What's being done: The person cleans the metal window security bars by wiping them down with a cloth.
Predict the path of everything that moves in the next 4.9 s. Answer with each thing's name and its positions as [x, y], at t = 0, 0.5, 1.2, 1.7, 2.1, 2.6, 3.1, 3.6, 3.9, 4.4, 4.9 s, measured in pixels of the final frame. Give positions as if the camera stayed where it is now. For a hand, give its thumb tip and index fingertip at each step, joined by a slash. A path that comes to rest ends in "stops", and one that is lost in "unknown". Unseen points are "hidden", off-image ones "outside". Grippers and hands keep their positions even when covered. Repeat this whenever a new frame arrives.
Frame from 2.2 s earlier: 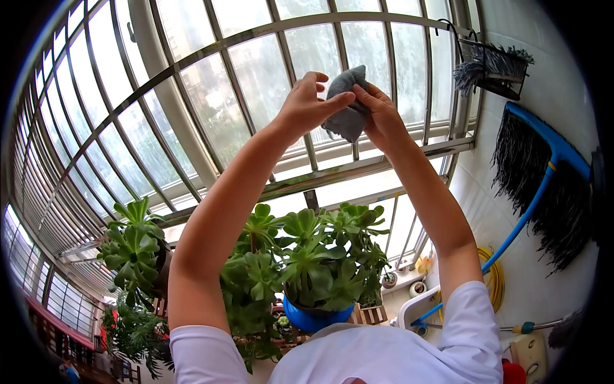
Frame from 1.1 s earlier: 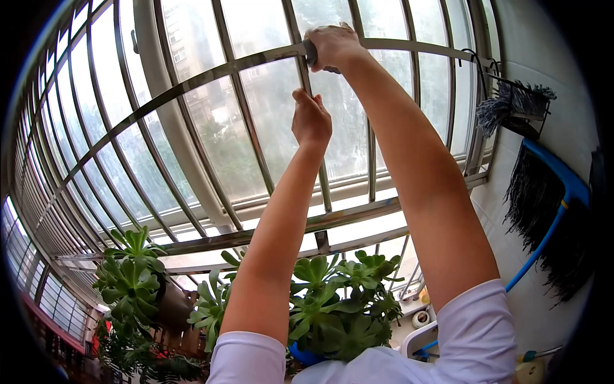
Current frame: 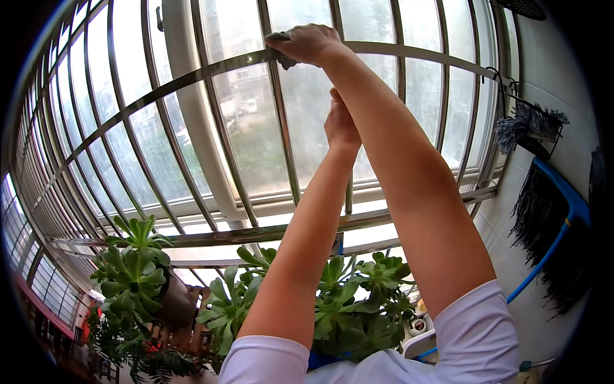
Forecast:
gray cleaning cloth: [282, 48] [325, 48] [334, 27] [393, 35] [400, 41] [448, 54] [467, 64] [439, 29] [441, 39] [448, 45] [446, 69]
left hand: [362, 98]/[351, 99] [352, 100]/[342, 94] stops
right hand: [267, 39]/[291, 53] [323, 54]/[316, 25] [324, 26]/[344, 27] [385, 33]/[404, 30] [398, 37]/[409, 30] [447, 54]/[456, 38] [465, 55]/[477, 51] [441, 30]/[454, 27] [432, 45]/[443, 49] [444, 46]/[450, 43] [439, 76]/[458, 65]

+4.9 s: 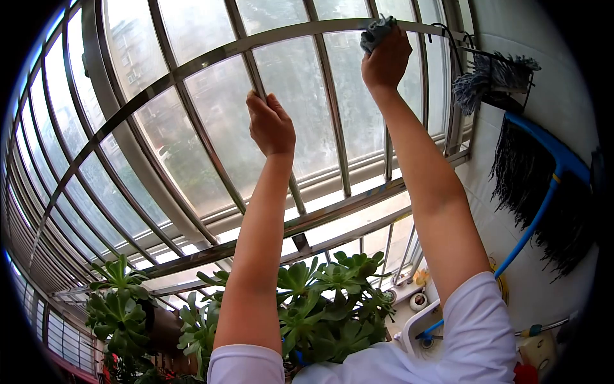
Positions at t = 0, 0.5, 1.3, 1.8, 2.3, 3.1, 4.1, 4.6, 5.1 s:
gray cleaning cloth: [377, 34] [355, 55] [260, 72] [85, 131] [117, 85] [83, 116] [81, 134] [84, 135] [114, 103]
left hand: [271, 95]/[257, 92] [270, 95]/[257, 93] [232, 79]/[250, 92] [82, 129]/[80, 129] [125, 86]/[101, 85] [92, 119]/[73, 109] [84, 136]/[78, 131] [94, 136]/[84, 135] [113, 101]/[112, 100]
right hand: [371, 44]/[390, 25] [347, 69]/[365, 46] [268, 77]/[268, 47] [155, 106]/[164, 41] [180, 100]/[187, 61] stops

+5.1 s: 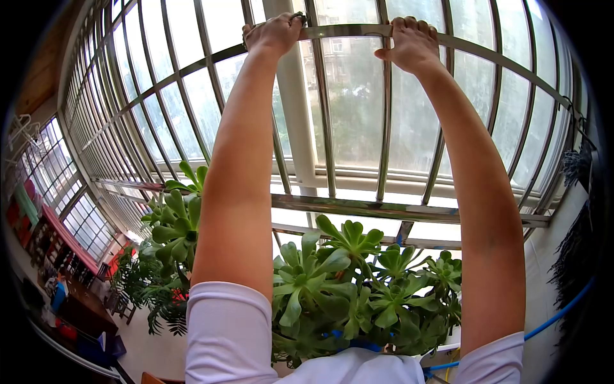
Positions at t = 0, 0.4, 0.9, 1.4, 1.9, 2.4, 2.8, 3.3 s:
gray cleaning cloth: [296, 20] [250, 23] [255, 14] [267, 81] [308, 21] [308, 7] outside [309, 8]
left hand: [299, 17]/[290, 17] [262, 27]/[246, 17] [263, 19]/[256, 5] [277, 91]/[272, 81] [332, 22]/[301, 13] [329, 16]/[301, 9] outside [308, 16]/[293, 11]

